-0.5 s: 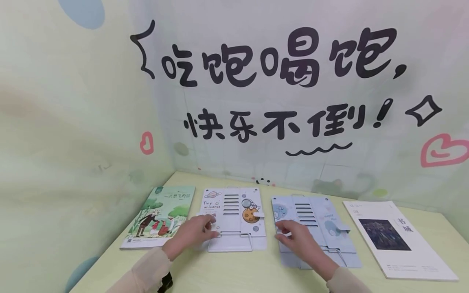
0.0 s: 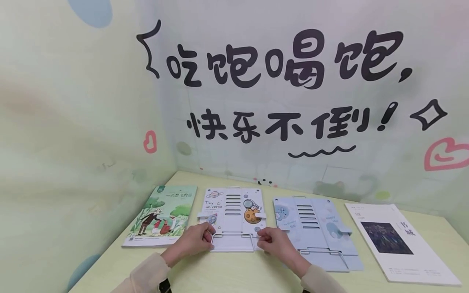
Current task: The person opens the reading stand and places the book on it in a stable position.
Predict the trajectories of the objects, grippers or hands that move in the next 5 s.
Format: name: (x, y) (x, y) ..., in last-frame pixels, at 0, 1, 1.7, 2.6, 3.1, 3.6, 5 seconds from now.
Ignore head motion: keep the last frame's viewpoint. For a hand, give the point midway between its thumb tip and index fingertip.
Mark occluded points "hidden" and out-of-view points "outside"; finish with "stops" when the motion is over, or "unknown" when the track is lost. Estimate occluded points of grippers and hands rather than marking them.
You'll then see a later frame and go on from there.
left hand: (208, 241) (208, 242) (205, 243) (204, 247) (199, 209) (197, 206) (198, 206)
right hand: (251, 239) (246, 243) (246, 245) (248, 247) (265, 216) (261, 211) (259, 209)

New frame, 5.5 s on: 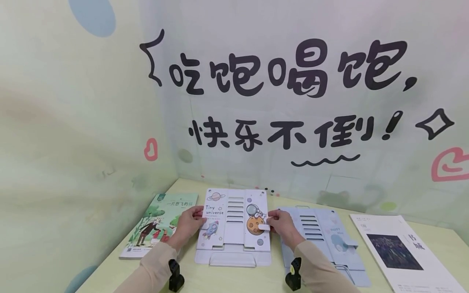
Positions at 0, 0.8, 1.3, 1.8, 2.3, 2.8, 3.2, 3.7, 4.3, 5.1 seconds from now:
white astronaut-print reading stand: (234, 221) (235, 218) (235, 217) (235, 218) (236, 218) (237, 219) (238, 220) (239, 220) (237, 221) (230, 233)
left hand: (198, 213) (196, 211) (195, 212) (195, 198) (234, 182) (244, 183) (248, 185) (250, 185) (249, 187) (243, 203)
right hand: (261, 217) (261, 215) (262, 215) (263, 217) (264, 218) (264, 218) (265, 219) (266, 220) (272, 215) (264, 218)

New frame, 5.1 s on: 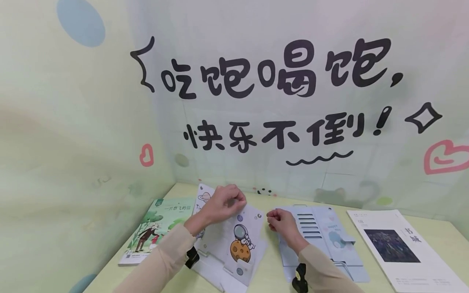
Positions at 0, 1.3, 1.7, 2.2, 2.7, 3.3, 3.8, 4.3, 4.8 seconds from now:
white astronaut-print reading stand: (226, 234) (221, 249) stops
left hand: (238, 203) (229, 222) (229, 223) (229, 222) (228, 216) (222, 214) (222, 213) (224, 216) (225, 219)
right hand: (261, 218) (260, 227) (260, 227) (259, 224) (266, 226) (265, 231) (249, 252) (241, 258) (240, 264)

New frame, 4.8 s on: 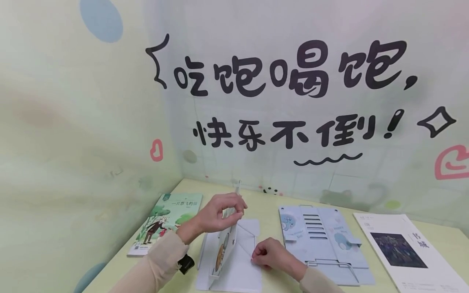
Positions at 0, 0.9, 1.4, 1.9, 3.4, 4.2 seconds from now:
white astronaut-print reading stand: (227, 243) (229, 244) (230, 244) (231, 244) (231, 237) (234, 230)
left hand: (234, 215) (239, 217) (241, 218) (242, 218) (232, 192) (226, 190)
right hand: (246, 261) (245, 261) (246, 262) (246, 261) (218, 268) (230, 260)

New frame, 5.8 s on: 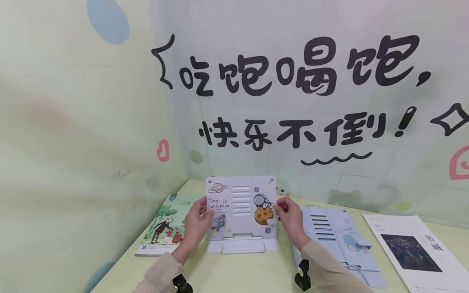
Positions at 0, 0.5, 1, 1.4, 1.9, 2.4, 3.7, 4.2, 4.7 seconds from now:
green illustrated book: (171, 223) (171, 223) (171, 223) (177, 224) (177, 224) (174, 221) (193, 189) (231, 175) (241, 181)
left hand: (203, 202) (193, 204) (143, 221) (143, 224) (146, 225) unknown
right hand: (269, 205) (267, 203) (196, 255) (190, 246) (189, 247) (191, 247) (217, 217) (254, 198) (261, 203)

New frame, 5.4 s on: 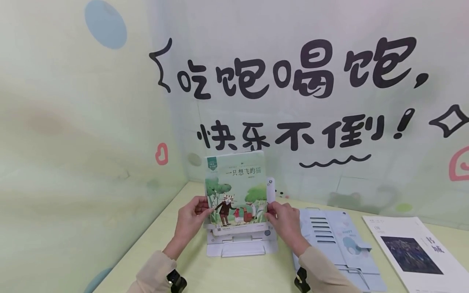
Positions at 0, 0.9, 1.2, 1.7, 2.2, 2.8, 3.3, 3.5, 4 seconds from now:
green illustrated book: (237, 192) (239, 207) stops
left hand: (206, 206) (207, 215) (207, 215) (208, 217) (205, 210) (240, 212) (276, 232) (285, 240) (299, 259)
right hand: (259, 212) (259, 221) (260, 220) (260, 219) (263, 214) (292, 215) (321, 230) (335, 239) (359, 256)

